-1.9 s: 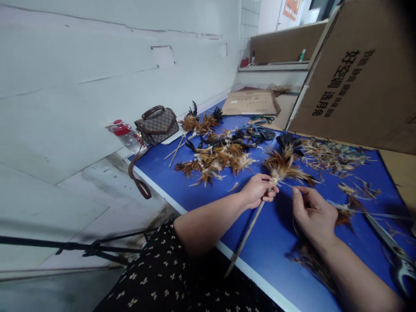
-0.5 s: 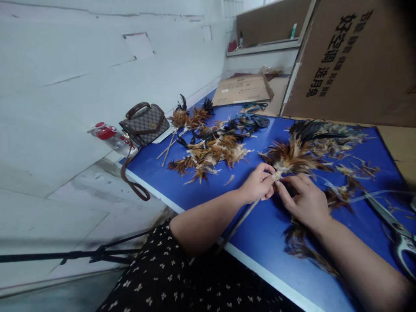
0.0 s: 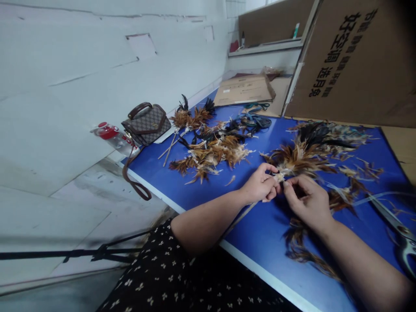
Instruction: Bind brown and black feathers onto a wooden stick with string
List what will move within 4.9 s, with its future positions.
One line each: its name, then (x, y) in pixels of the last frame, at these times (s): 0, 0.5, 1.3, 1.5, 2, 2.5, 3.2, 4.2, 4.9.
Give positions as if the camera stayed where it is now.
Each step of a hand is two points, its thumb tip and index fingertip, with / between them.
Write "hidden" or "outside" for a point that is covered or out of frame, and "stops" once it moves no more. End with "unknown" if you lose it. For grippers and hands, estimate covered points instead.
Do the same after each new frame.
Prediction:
wooden stick with brown and black feathers: (281, 176) (284, 176) (283, 179) (282, 180) (279, 180) (282, 180) (280, 183) stops
thin pale string: (361, 201) (361, 202) (361, 200) (363, 200) (357, 197) (353, 195) (350, 193) (347, 191) (344, 191)
left hand: (286, 178)/(275, 172) (290, 181)/(282, 176) (283, 181)/(280, 180) (281, 181)/(278, 182) (279, 179)/(275, 178) (289, 178)/(278, 179) (289, 189)/(280, 186) (288, 181)/(277, 181) (290, 182)/(278, 181)
right hand: (286, 184)/(287, 190) (290, 178)/(290, 174) (290, 179)/(288, 179) (291, 178)/(289, 179) (289, 176)/(287, 183) (289, 176)/(289, 183) (282, 181)/(279, 183) (285, 187)/(285, 186) (283, 187)/(284, 189)

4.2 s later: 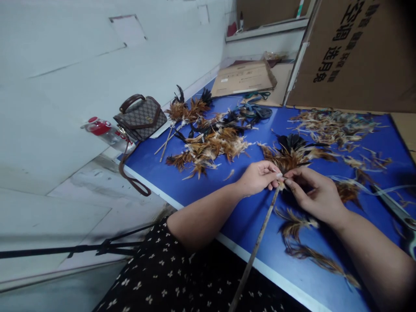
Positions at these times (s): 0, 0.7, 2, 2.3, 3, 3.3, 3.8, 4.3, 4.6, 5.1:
left hand: (290, 174)/(278, 174) (292, 175)/(279, 174) (284, 182)/(283, 184) (283, 181)/(284, 182) (283, 179)/(283, 183) (282, 181)/(280, 185) (282, 182)/(278, 181) (283, 182)/(275, 181) (289, 179)/(279, 176) (294, 178)/(282, 179)
right hand: (286, 180)/(286, 180) (285, 181)/(285, 183) (284, 178)/(285, 182) (284, 176)/(286, 183) (286, 174)/(286, 182) (282, 176)/(287, 182) (288, 174)/(287, 181) (288, 171)/(293, 181) (287, 173)/(294, 181) (286, 174)/(294, 180)

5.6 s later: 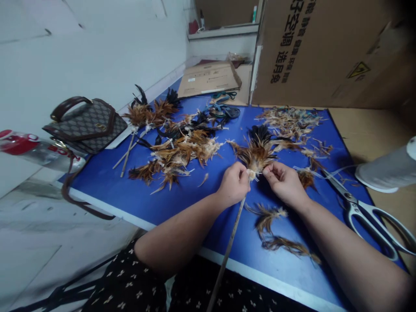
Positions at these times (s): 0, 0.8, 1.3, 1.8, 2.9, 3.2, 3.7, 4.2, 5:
wooden stick with brown and black feathers: (251, 175) (252, 173) (251, 173) (246, 161) (324, 120) (307, 133) (283, 136) (259, 136) (283, 152)
thin pale string: (312, 172) (309, 171) (306, 171) hidden (373, 179) stops
small brown feather tuft: (306, 179) (306, 179) (306, 179) (306, 179) (306, 179) (306, 179) (306, 179) (306, 166) (306, 132)
left hand: (250, 173)/(246, 176) (252, 166)/(246, 168) (259, 174)/(248, 168) (251, 164)/(248, 165) (340, 120)/(298, 127) (316, 135)/(297, 141) (297, 139)/(277, 148) (263, 138)/(259, 149) (289, 147)/(276, 160)

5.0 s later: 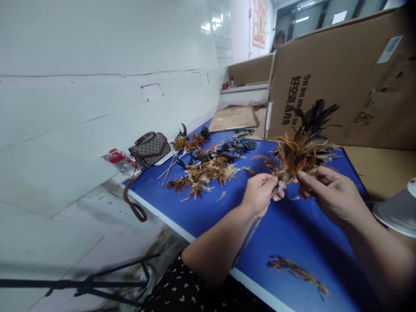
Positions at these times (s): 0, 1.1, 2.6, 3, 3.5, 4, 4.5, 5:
right hand: (297, 174)/(303, 182) (283, 177)/(289, 187) (281, 180)/(285, 188) (282, 183)/(285, 190) (282, 181)/(287, 178) (283, 182)/(285, 184) (283, 182)/(287, 189) (285, 182)/(288, 181)

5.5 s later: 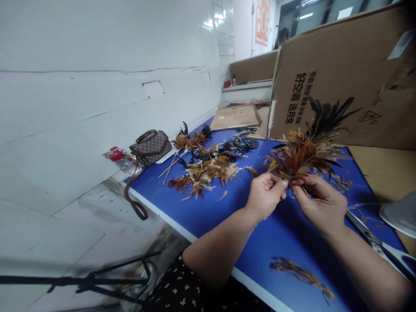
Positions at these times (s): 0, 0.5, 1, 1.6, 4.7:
wooden stick with brown and black feathers: (286, 179) (263, 163) (254, 160) (258, 160) (292, 180)
long strip of brown feathers: (302, 274) (302, 274) (302, 274) (286, 263) (308, 176)
left hand: (294, 178)/(282, 186) (271, 161)/(264, 172) (260, 154)/(254, 166) (258, 154)/(258, 166) (298, 190)/(289, 199)
right hand: (293, 183)/(295, 185) (288, 209)/(290, 210) (289, 253)/(299, 255) (277, 267)/(301, 269) (286, 180)/(298, 191)

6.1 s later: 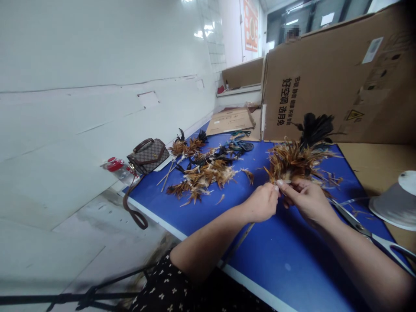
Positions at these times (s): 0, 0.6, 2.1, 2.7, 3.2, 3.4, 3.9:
wooden stick with brown and black feathers: (280, 182) (253, 175) (253, 176) stops
left hand: (284, 189)/(279, 197) (258, 175)/(255, 181) (261, 181)/(252, 186) (258, 179)/(256, 186) (259, 177)/(260, 186) (262, 175)/(259, 187) (263, 179)/(258, 188)
right hand: (274, 183)/(283, 195) (302, 176)/(300, 176) (266, 185)/(253, 184) (255, 177)/(260, 184) (259, 173)/(263, 175) (258, 174)/(263, 175) (256, 173)/(262, 181)

